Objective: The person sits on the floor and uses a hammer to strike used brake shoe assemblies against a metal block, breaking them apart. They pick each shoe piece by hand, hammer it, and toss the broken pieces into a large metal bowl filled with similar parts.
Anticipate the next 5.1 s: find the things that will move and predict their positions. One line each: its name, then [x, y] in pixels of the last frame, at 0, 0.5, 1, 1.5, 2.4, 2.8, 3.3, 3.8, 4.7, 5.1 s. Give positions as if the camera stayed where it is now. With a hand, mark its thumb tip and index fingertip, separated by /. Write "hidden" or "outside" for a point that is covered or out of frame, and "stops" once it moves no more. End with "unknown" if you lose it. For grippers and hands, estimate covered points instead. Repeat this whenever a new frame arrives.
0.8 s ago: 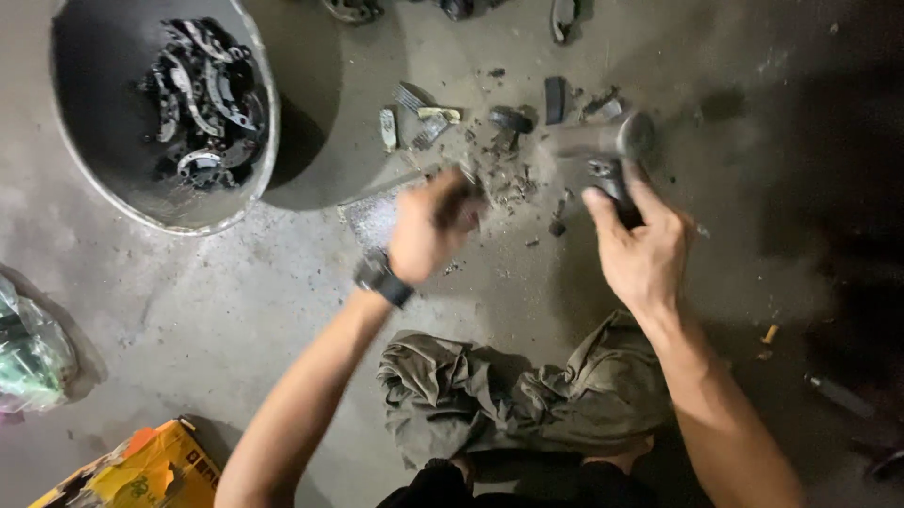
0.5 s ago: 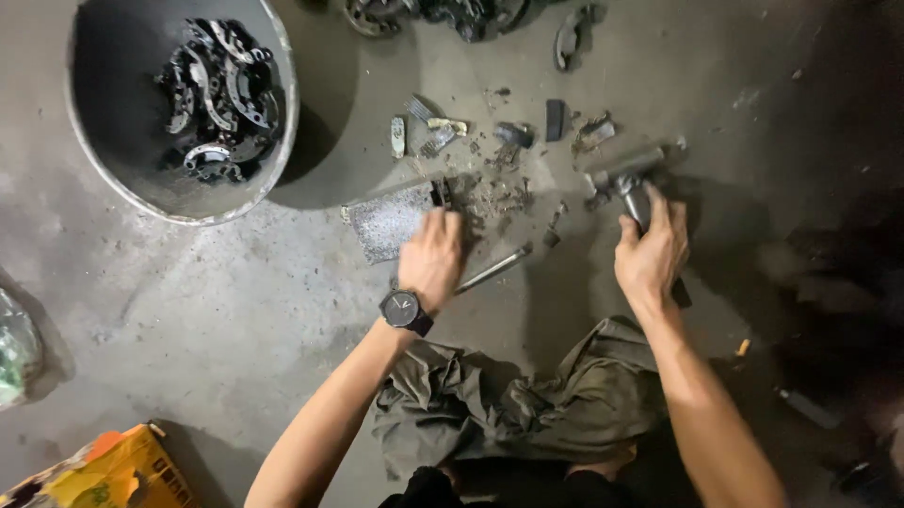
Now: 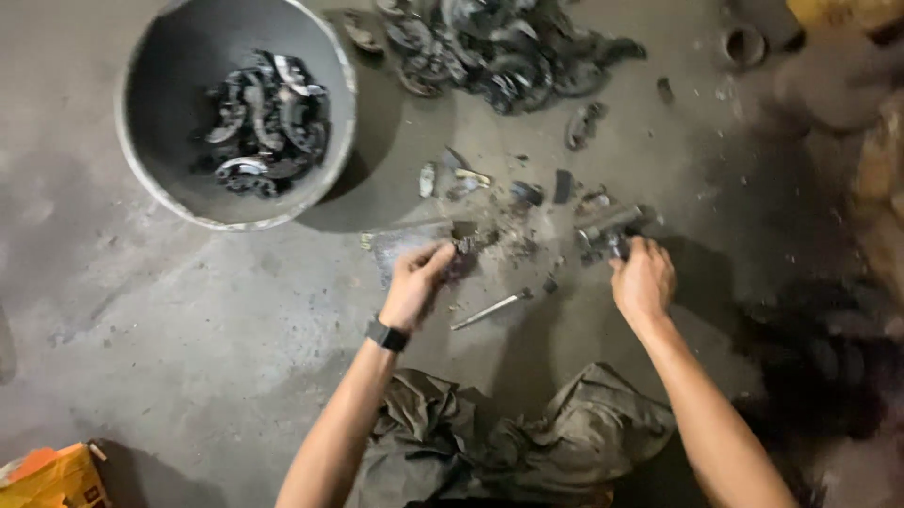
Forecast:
steel-headed hammer: [616, 233] [622, 252] [632, 241] [633, 240] [631, 246] [585, 248] [517, 255] [522, 253] [516, 241] [512, 242]
rectangular metal block: [410, 248] [406, 274] [424, 255] [477, 260] [486, 251] stops
curved brake shoe: [581, 124] [581, 124] [581, 124] [581, 124] [497, 200] [483, 245] [473, 253] stops
left hand: [452, 251]/[454, 262] [377, 259]/[387, 261] [424, 305]/[414, 233] [462, 302]/[462, 230] [495, 254]/[509, 232] [495, 278]/[474, 251] [484, 274]/[477, 254] [488, 274]/[480, 255] [485, 276]/[477, 258] [485, 283]/[476, 264]
right hand: [615, 261]/[632, 245] [615, 276]/[641, 268] [628, 268]/[653, 258] [627, 267]/[651, 253] [622, 273]/[647, 260] [566, 284]/[573, 284] [519, 282]/[535, 277] [526, 282]/[537, 280] [516, 269]/[533, 264] [513, 271]/[534, 266]

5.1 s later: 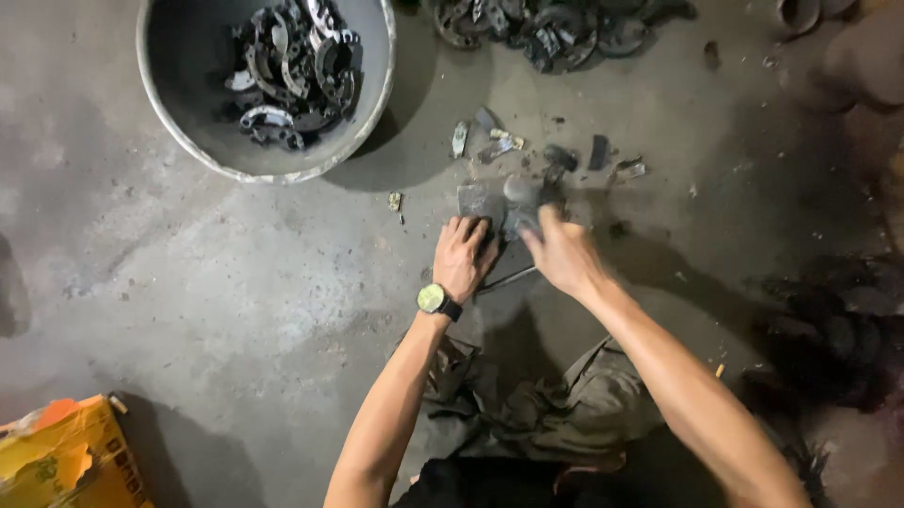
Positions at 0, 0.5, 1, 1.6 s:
steel-headed hammer: [524, 202] [524, 212] [565, 161] [593, 179]
left hand: [494, 245]/[486, 225] [494, 246]/[485, 227] [458, 203]/[461, 226] [479, 221]/[470, 205]
right hand: [525, 232]/[546, 227] [531, 244]/[546, 241] [555, 203]/[563, 209] [567, 217]/[586, 213]

